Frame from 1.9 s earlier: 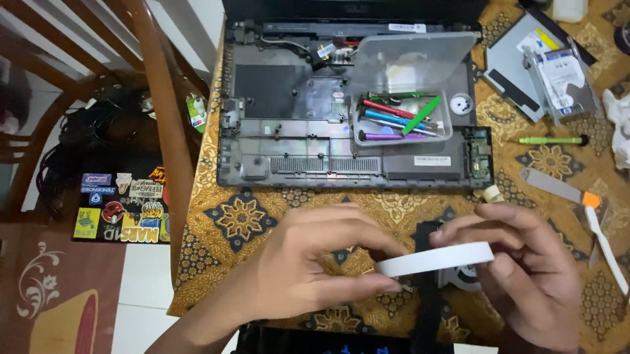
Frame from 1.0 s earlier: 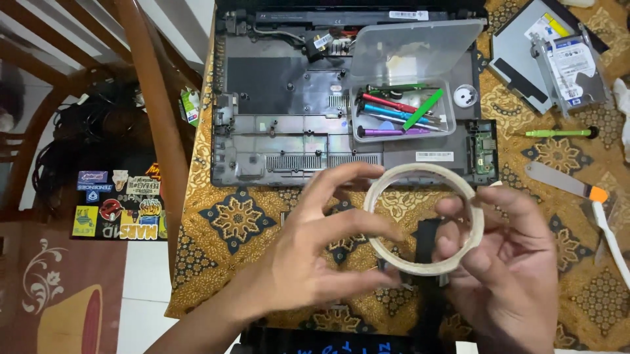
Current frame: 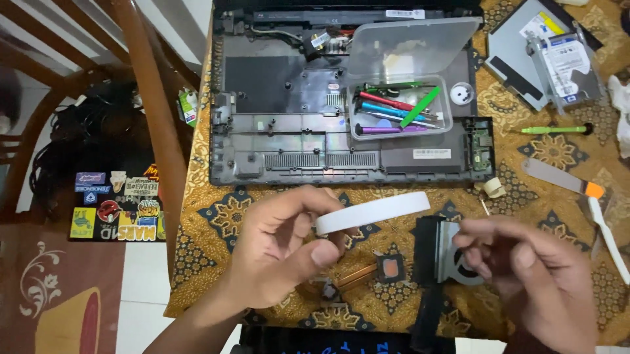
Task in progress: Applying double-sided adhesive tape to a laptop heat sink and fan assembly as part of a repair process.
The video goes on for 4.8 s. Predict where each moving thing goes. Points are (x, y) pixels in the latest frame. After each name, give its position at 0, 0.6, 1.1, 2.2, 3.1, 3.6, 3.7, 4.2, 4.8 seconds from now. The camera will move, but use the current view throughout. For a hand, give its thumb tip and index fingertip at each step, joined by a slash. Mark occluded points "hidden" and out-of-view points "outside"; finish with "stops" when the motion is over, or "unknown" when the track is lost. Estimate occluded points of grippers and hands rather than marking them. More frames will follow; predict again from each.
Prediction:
white double-sided tape roll: (373, 212) (372, 212) (386, 214) (456, 201) (433, 217) (428, 220) (427, 220) (421, 232) (424, 231)
left hand: (334, 246)/(347, 223) (336, 242)/(347, 222) (351, 238)/(362, 229) (401, 224)/(418, 209) (398, 216)/(406, 211) (427, 243)/(424, 238) (424, 238)/(425, 241) (395, 237)/(389, 239) (412, 236)/(419, 245)
right hand: (511, 242)/(472, 226) (473, 255)/(475, 237) (560, 198)/(547, 271) (512, 167)/(497, 189) (485, 226)/(457, 214) (466, 235)/(440, 223) (468, 234)/(441, 223) (471, 241)/(443, 233) (459, 240)/(438, 230)

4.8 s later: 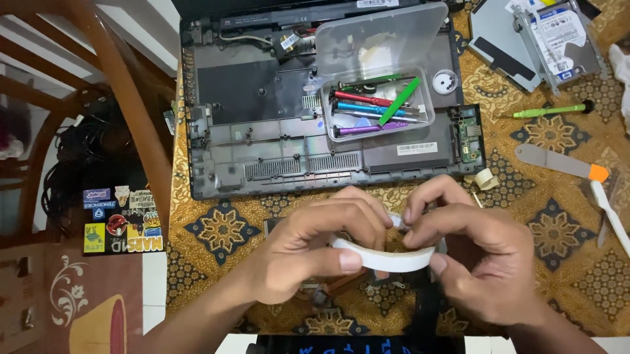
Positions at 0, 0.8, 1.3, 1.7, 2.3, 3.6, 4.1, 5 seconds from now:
white double-sided tape roll: (386, 246) (387, 218) (413, 197) (412, 195) (407, 188) (404, 191) (386, 201) (401, 208)
left hand: (361, 259)/(378, 263) (380, 272)/(346, 214) (387, 248)/(373, 225) (371, 240)/(375, 230) (370, 235)/(369, 215) (363, 242)/(358, 218) (348, 238)/(351, 219) (370, 259)/(365, 240)
right hand: (426, 252)/(408, 241) (405, 274)/(401, 244) (392, 254)/(390, 225) (386, 247)/(385, 216) (387, 241)/(388, 214) (391, 216)/(391, 203) (365, 235)/(366, 232) (399, 258)/(411, 201)

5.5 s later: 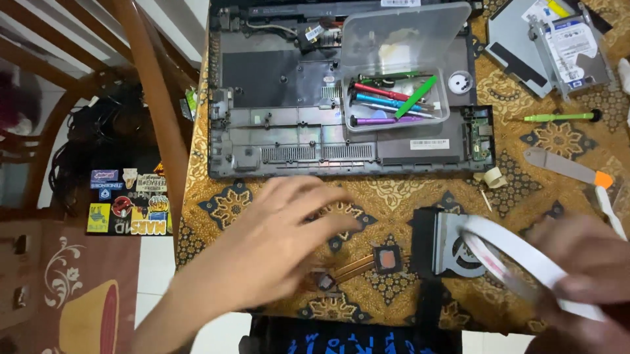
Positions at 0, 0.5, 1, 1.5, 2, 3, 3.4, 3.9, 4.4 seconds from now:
white double-sided tape roll: (527, 270) (557, 281) (552, 301) (544, 305) (474, 330) (409, 338) (412, 318) (397, 303) (390, 293)
copper heat sink with heat pipe and fins: (346, 271) (337, 270) (334, 277) (370, 269) (370, 253) (377, 253) stops
left hand: (315, 257)/(353, 225) (258, 251)/(284, 245) (266, 304)/(286, 283) (316, 314)/(326, 288) (324, 315)/(321, 273) (308, 318)/(310, 327) (296, 291)/(299, 295) (294, 282)/(294, 283) (294, 282)/(292, 290)
right hand: (540, 300)/(567, 284) (587, 282)/(573, 293) (604, 305)/(595, 324) (578, 306)/(565, 294) (458, 332)/(437, 296) outside outside/(377, 332) (345, 324)/(338, 281) (354, 294)/(366, 288)

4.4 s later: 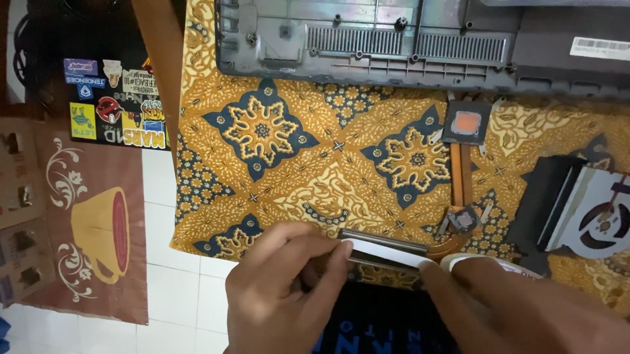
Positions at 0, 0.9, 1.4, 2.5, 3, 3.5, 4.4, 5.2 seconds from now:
white double-sided tape roll: (492, 277) (461, 277) (460, 273) (461, 271) (488, 270) (490, 270) (493, 270) (496, 267)
left hand: (345, 246)/(340, 255) (343, 235)/(332, 257) (343, 233)/(333, 251) (341, 230)/(330, 256) (413, 298)/(427, 243) (382, 297)/(379, 228) (362, 303)/(378, 238) (329, 311)/(339, 235)
right hand: (416, 258)/(432, 252) (399, 270)/(418, 267) (411, 284)/(423, 261) (427, 321)/(424, 255) (435, 311)/(418, 255) (412, 337)/(411, 253) (422, 331)/(416, 241) (418, 312)/(422, 250)

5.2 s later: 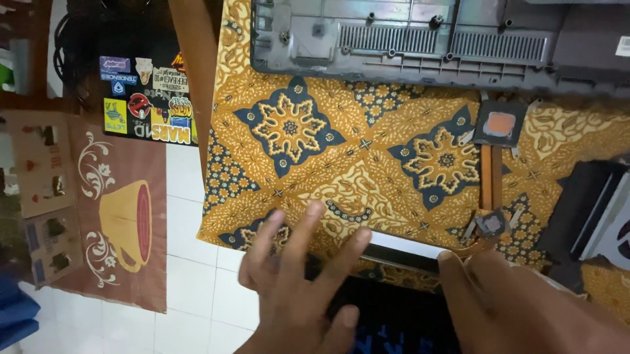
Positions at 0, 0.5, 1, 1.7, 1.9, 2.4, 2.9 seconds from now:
white double-sided tape roll: (522, 277) (523, 277) (518, 281) (514, 285) (516, 286) (502, 306) (494, 312)
left hand: (353, 310)/(363, 236) (353, 297)/(360, 233) (371, 275)/(350, 233) (423, 302)/(406, 233) (431, 301)/(441, 250) (456, 321)/(451, 243) (452, 315)/(448, 248)
right hand: (438, 318)/(443, 255) (442, 326)/(441, 255) (444, 300)/(449, 282) (425, 312)/(446, 278) (461, 290)/(447, 284) (452, 311)/(456, 257) (461, 316)/(477, 294)

